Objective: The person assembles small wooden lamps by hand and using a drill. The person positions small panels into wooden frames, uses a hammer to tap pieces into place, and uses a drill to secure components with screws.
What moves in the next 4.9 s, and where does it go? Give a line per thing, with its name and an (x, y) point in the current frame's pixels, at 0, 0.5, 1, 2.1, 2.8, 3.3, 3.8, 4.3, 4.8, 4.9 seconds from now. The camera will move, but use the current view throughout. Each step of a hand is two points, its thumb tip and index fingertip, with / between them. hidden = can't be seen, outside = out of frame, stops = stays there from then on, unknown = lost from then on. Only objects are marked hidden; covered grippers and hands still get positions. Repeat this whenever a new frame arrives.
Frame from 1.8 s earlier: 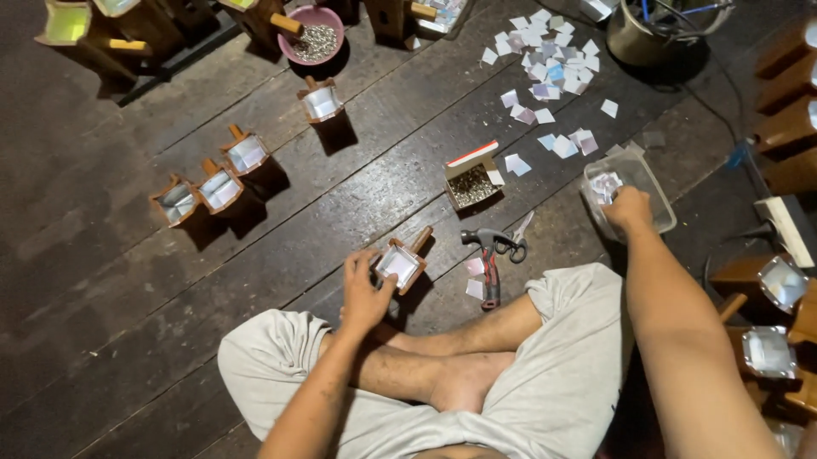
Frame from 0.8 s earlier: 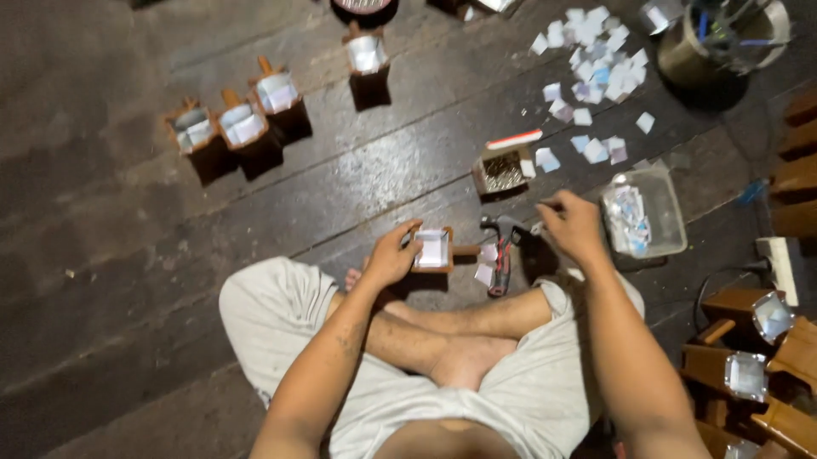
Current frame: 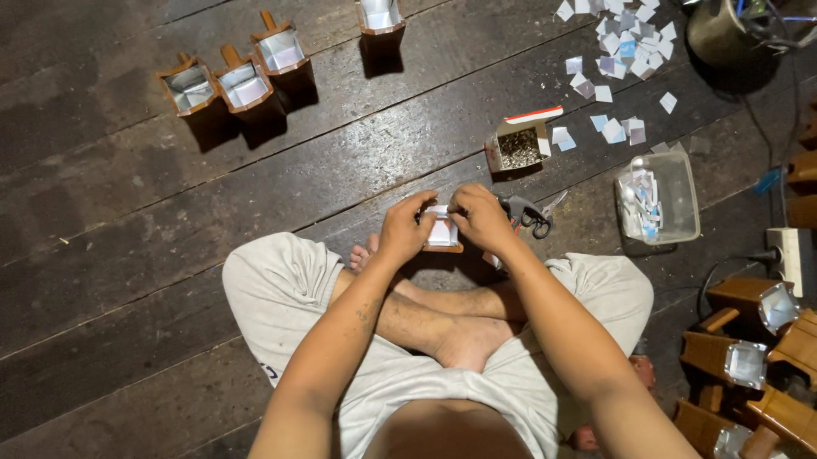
red electric drill: (641, 375) (641, 375) (641, 375) (641, 375) (633, 396) (683, 401) (802, 377) (632, 248) (525, 210) (519, 209)
left hand: (432, 214)/(436, 193) (437, 212)/(443, 196) stops
right hand: (452, 215)/(454, 212) (447, 214)/(449, 203) (448, 214)/(449, 205) (449, 215)/(449, 206) (622, 414)/(629, 433) (679, 430)/(695, 419) (792, 428)/outside (668, 300)/(711, 226) (570, 253)/(584, 181) (563, 250)/(577, 181)

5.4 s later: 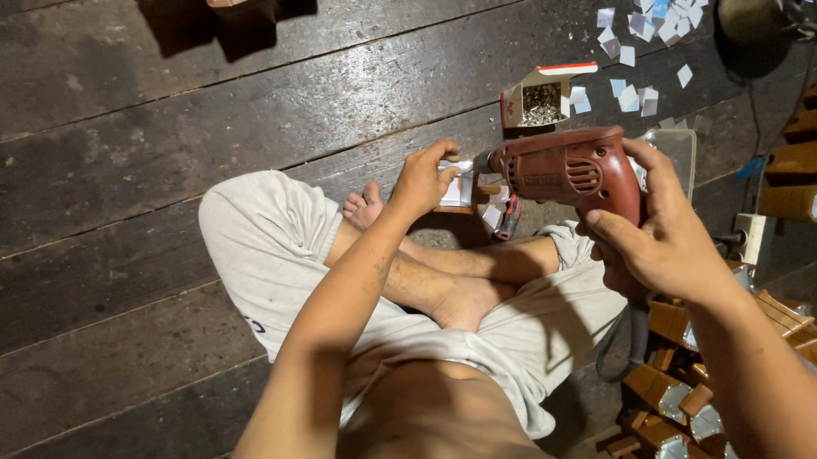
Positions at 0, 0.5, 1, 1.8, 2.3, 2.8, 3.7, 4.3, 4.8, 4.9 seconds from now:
wooden lamp frame with metal lining: (457, 189) (455, 188) (455, 188) (456, 174) (457, 171) stops
red electric drill: (571, 172) (571, 174) (572, 175) (604, 151) (598, 137) (581, 126) (581, 125) (580, 135) (571, 137) (570, 137)
small metal strip: (461, 166) (456, 164) (456, 165) (462, 151) (460, 147) (462, 147) (461, 148) hidden hidden hidden
left hand: (457, 171)/(459, 151) (455, 169)/(458, 152) (455, 169)/(458, 150) (446, 158)/(467, 144) (461, 152)/(460, 135) (462, 151)/(455, 138) (463, 151)/(453, 141) (446, 156)/(452, 133) stops
right hand: (597, 215)/(621, 141) (588, 215)/(611, 145) (586, 216)/(607, 145) (589, 196)/(607, 122) (590, 184)/(610, 109) (586, 177)/(603, 106) (585, 179)/(603, 101) (580, 181)/(601, 108) stops

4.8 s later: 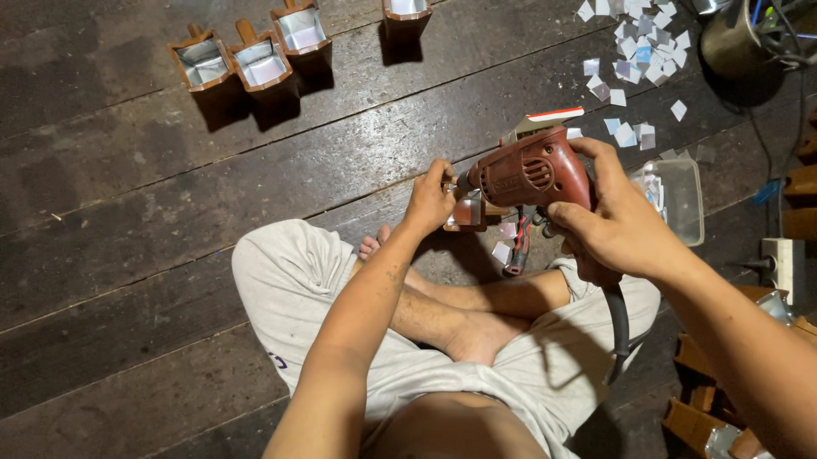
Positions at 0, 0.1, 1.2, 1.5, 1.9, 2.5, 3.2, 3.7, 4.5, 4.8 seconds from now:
red electric drill: (532, 172) (532, 172) (533, 172) (531, 172) (530, 173) (526, 179) (720, 394) (612, 410) hidden hidden
right hand: (556, 211)/(569, 147) (557, 211)/(570, 147) (557, 209)/(575, 149) (556, 209)/(573, 148) (553, 209)/(570, 151) (539, 219)/(553, 153) (726, 432)/(717, 402) (595, 393)/(587, 387) (816, 325)/outside (595, 191)/(602, 172)

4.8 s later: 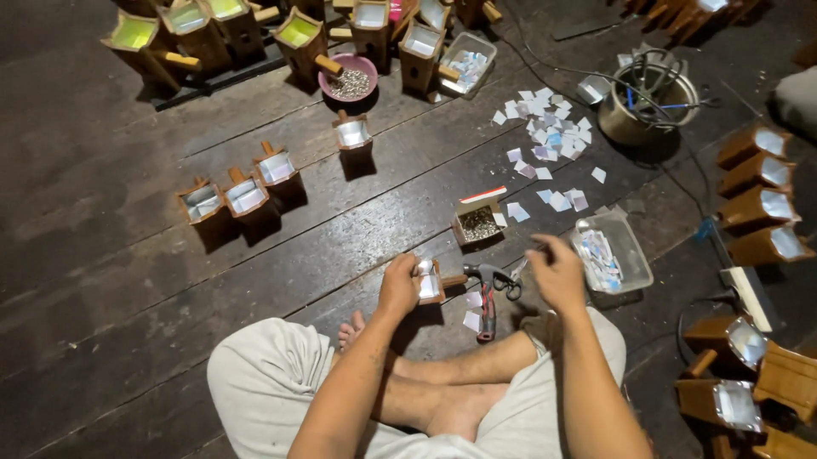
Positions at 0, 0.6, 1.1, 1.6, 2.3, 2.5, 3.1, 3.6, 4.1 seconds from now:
right hand: (527, 251)/(529, 234) (482, 228)/(479, 231) (483, 221)/(472, 218) (485, 236)/(477, 226) (446, 250)/(444, 232) (443, 257)/(441, 240) (429, 265)/(426, 254) (430, 266)/(423, 255) (431, 260)/(434, 251)

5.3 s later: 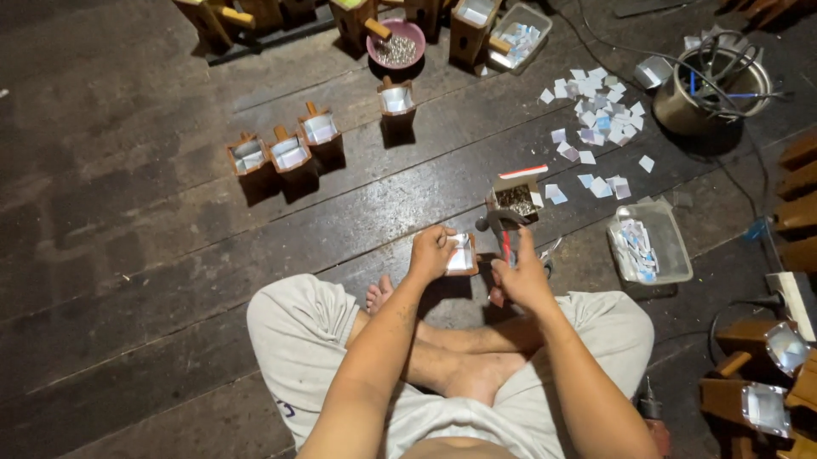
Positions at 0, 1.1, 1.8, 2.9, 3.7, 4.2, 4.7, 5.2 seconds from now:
claw hammer with red and black handle: (506, 245) (476, 247) (485, 235) (524, 242) hidden hidden (509, 233) (509, 233)
left hand: (454, 244)/(440, 250) (455, 245)/(442, 251) (455, 244)/(441, 250) (458, 245)/(444, 249) (446, 236)/(443, 226) stops
right hand: (490, 263)/(516, 230) (486, 269)/(480, 243) (490, 267)/(487, 239) (525, 265)/(533, 239) (514, 200)/(516, 194) (513, 204)/(516, 202) (488, 212)/(491, 196) (460, 230)/(465, 218)

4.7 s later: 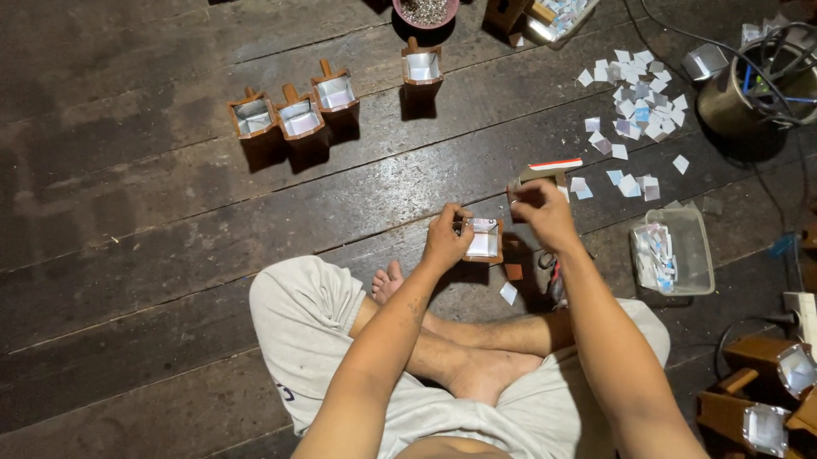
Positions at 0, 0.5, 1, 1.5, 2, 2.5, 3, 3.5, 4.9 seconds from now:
claw hammer with red and black handle: (558, 280) (558, 280) (558, 280) (558, 280) (558, 280) (565, 265) (517, 253) (505, 245) (600, 237)
left hand: (470, 228)/(465, 217) (471, 228)/(460, 219) (471, 229)/(457, 223) (470, 230)/(458, 228) (470, 233)/(458, 228) (469, 232)/(458, 226) (470, 233)/(458, 227) (470, 233)/(458, 228) (477, 233)/(483, 216)
right hand: (513, 207)/(518, 189) (477, 221)/(484, 208) (476, 221)/(489, 211) (476, 223)/(488, 212) (485, 224)/(507, 206) (549, 259)/(555, 257) (495, 273)/(509, 247) (488, 267)/(495, 241) (570, 236)/(604, 225)

